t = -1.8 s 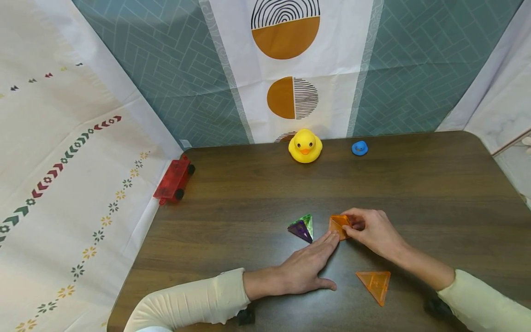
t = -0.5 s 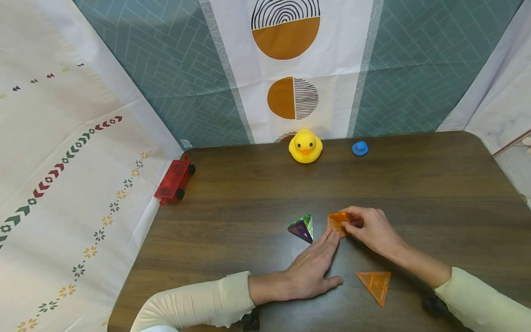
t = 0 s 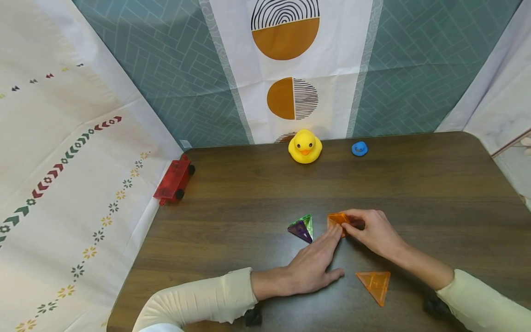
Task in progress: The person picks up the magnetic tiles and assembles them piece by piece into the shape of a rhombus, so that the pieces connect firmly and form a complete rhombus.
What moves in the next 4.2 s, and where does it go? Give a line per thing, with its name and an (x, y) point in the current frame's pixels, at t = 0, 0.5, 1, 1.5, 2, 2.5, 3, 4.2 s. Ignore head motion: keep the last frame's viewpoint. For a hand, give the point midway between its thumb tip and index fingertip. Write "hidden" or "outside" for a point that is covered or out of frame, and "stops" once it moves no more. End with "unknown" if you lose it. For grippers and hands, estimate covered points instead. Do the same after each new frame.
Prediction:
right hand: (339, 221) (340, 221) (341, 222) (342, 223) (342, 223) (348, 225) (362, 260) (369, 287)

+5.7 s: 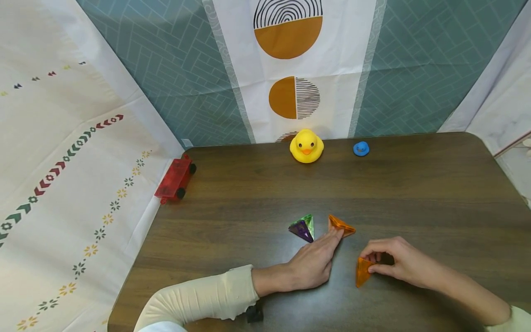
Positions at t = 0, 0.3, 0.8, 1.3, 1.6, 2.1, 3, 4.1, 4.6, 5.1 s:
orange triangular magnetic tile: (363, 270) (356, 255) (348, 239) (347, 237) (346, 236) (347, 234) (345, 233) (342, 233) stops
left hand: (335, 243) (334, 243) (334, 242) (334, 241) (335, 241) (335, 241) (335, 240) (332, 240) (329, 238) (324, 232)
right hand: (362, 268) (359, 255) (351, 241) (349, 238) (349, 237) (344, 226) (338, 233) (337, 232) (337, 224) (339, 225)

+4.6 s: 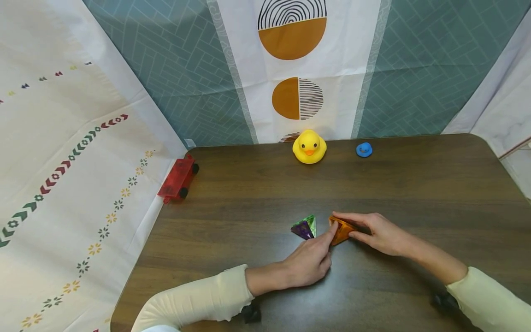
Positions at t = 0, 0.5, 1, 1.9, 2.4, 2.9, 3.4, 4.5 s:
left hand: (332, 239) (327, 233) (313, 221) (303, 226) (305, 226) (309, 226) (313, 226) (316, 227)

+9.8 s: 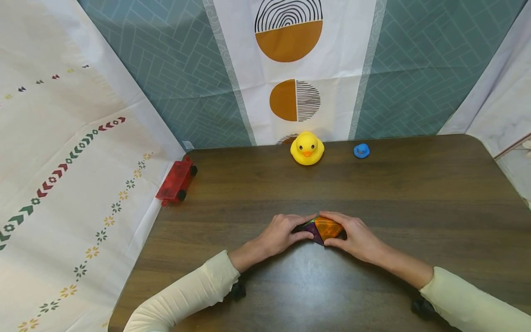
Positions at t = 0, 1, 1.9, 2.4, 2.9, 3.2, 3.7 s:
left hand: (313, 227) (300, 231) (301, 231) (301, 230) (301, 230) (301, 230) (298, 223)
right hand: (320, 229) (339, 226) (340, 225) (342, 223) (343, 222) (342, 221) (339, 215)

